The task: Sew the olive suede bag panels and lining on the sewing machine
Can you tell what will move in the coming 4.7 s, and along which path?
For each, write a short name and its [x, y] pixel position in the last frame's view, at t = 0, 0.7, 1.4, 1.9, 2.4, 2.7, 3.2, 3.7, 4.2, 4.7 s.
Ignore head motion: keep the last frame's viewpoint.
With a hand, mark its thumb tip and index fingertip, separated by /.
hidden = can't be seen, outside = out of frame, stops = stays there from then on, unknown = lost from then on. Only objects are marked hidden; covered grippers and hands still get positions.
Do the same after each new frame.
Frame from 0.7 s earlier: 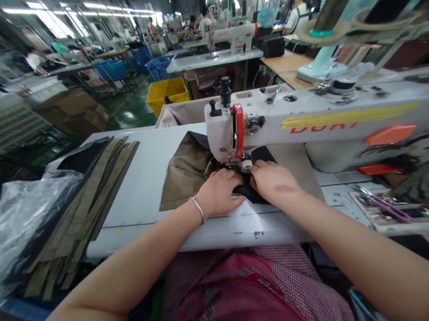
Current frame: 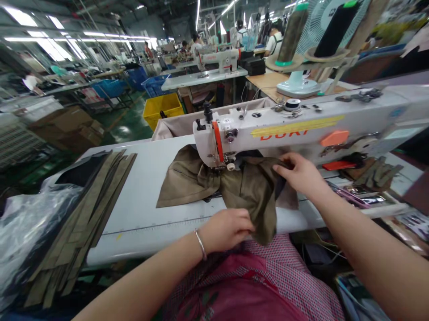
olive suede bag piece with black and beige panels: [231, 183] [226, 179] [214, 183] [215, 182] [224, 185] [223, 181] [225, 187] [225, 188] [225, 185] [224, 184]
left hand: [249, 231]/[255, 233] [244, 207]/[252, 197] [219, 212]/[220, 212] unknown
right hand: [277, 166]/[280, 161] [281, 218]/[272, 221] unknown

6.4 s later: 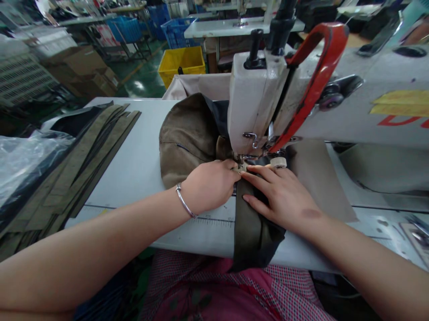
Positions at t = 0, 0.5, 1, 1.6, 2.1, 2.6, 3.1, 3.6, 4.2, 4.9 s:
olive suede bag piece with black and beige panels: [238, 174] [234, 174] [241, 181] [246, 180] [241, 180] [236, 177] [234, 169] [230, 163] [229, 170] [229, 169]
left hand: [236, 183]/[240, 178] [154, 175]/[173, 162] [227, 246]/[246, 230] [232, 218]/[235, 211] unknown
right hand: [248, 196]/[244, 174] [247, 194]/[241, 176] [250, 224]/[241, 203] [259, 298]/[246, 241] [273, 285]/[245, 258] [270, 276]/[244, 253] [266, 248]/[242, 230] [255, 242]/[240, 224] [258, 252]/[247, 240] [260, 262]/[250, 251]

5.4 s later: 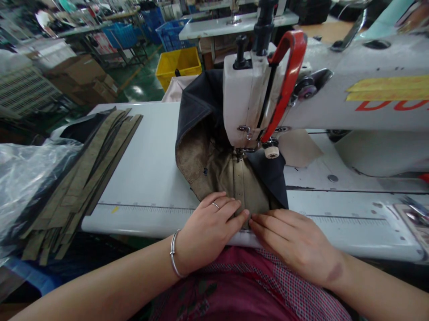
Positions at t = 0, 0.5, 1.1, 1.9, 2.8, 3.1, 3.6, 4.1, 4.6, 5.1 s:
olive suede bag piece with black and beige panels: [225, 159] [220, 152] [213, 136] [212, 134] [208, 121] [207, 118] [202, 113] [162, 167] [158, 214] [171, 194]
left hand: [239, 226]/[250, 213] [237, 204]/[246, 196] [239, 182]/[246, 175] [235, 185]/[241, 182] [234, 170]/[239, 169] [232, 165]/[239, 166] [222, 152]/[230, 151] [206, 209]/[203, 194] [217, 180]/[223, 163] unknown
right hand: [263, 235]/[252, 227] [256, 211]/[251, 208] [253, 187]/[252, 187] [253, 186]/[248, 183] [251, 176]/[244, 168] [251, 173]/[244, 164] [252, 172]/[243, 162] [244, 199]/[227, 179] [232, 217]/[232, 216] outside

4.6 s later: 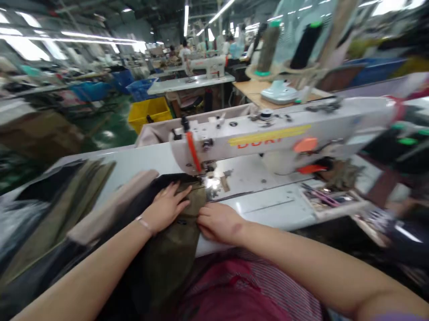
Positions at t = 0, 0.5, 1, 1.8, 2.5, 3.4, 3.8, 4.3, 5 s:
olive suede bag piece with black and beige panels: [137, 245] [149, 226] [157, 211] [109, 248] [144, 230] [155, 215] [155, 217] [154, 216] [151, 214]
short narrow olive strap: hidden hidden hidden [205, 239] [169, 192] [167, 194] [168, 192] [168, 191] [168, 188]
right hand: [200, 229]/[201, 228] [379, 192]/[383, 205] [359, 179]/[368, 182] [217, 267]/[227, 282] [211, 198]/[211, 199] [214, 192]/[209, 188] stops

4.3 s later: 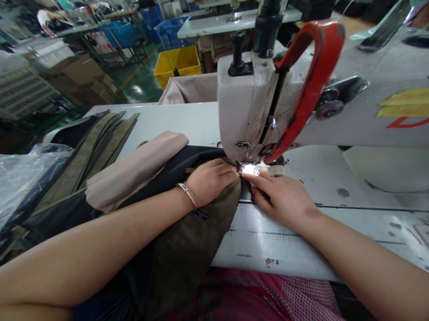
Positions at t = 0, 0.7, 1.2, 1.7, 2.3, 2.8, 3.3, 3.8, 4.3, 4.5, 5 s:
olive suede bag piece with black and beige panels: [171, 205] [168, 201] [164, 205] [142, 248] [146, 256] [151, 247] [153, 234] [151, 239] [157, 247] [168, 241] [193, 234]
short narrow olive strap: [191, 170] [192, 166] hidden hidden [206, 214] [210, 214] [213, 211] [213, 211] [204, 217] hidden hidden
left hand: [233, 180]/[239, 177] [234, 174]/[238, 172] [233, 175]/[238, 174] [211, 212]/[220, 191] [187, 212]/[198, 200] [186, 213]/[201, 200] [187, 212]/[205, 195] [186, 211]/[204, 192] outside [151, 316]/[151, 294] [104, 304]/[113, 282]
right hand: [255, 188]/[245, 178] [256, 188]/[245, 175] [257, 187]/[248, 177] [244, 228]/[228, 213] [233, 260]/[218, 238] [247, 218]/[234, 204] [249, 216]/[237, 198] [241, 210]/[242, 209] [242, 206]/[251, 204] [244, 207]/[248, 203] unknown

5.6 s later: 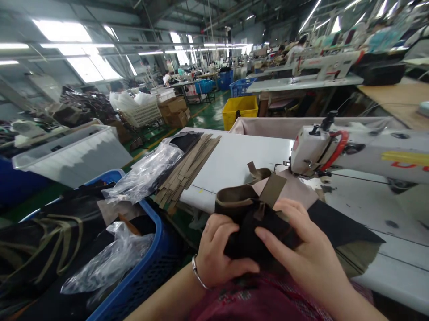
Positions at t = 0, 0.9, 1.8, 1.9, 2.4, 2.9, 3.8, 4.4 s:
olive suede bag piece with black and beige panels: [285, 218] [301, 226] [296, 229] [296, 229] [299, 229] [296, 236] [274, 244] [290, 257]
left hand: [253, 256]/[237, 229] [258, 230]/[258, 220] [251, 252]/[250, 268] [251, 253]/[250, 268] [251, 257]/[258, 259] [238, 218]/[233, 216] [293, 220]/[291, 204] unknown
right hand: [260, 232]/[264, 219] [269, 231]/[270, 224] [278, 268]/[284, 282] [278, 270]/[284, 284] [281, 268]/[286, 284] [285, 290]/[275, 295] [300, 258]/[291, 253] [333, 246]/[351, 259]

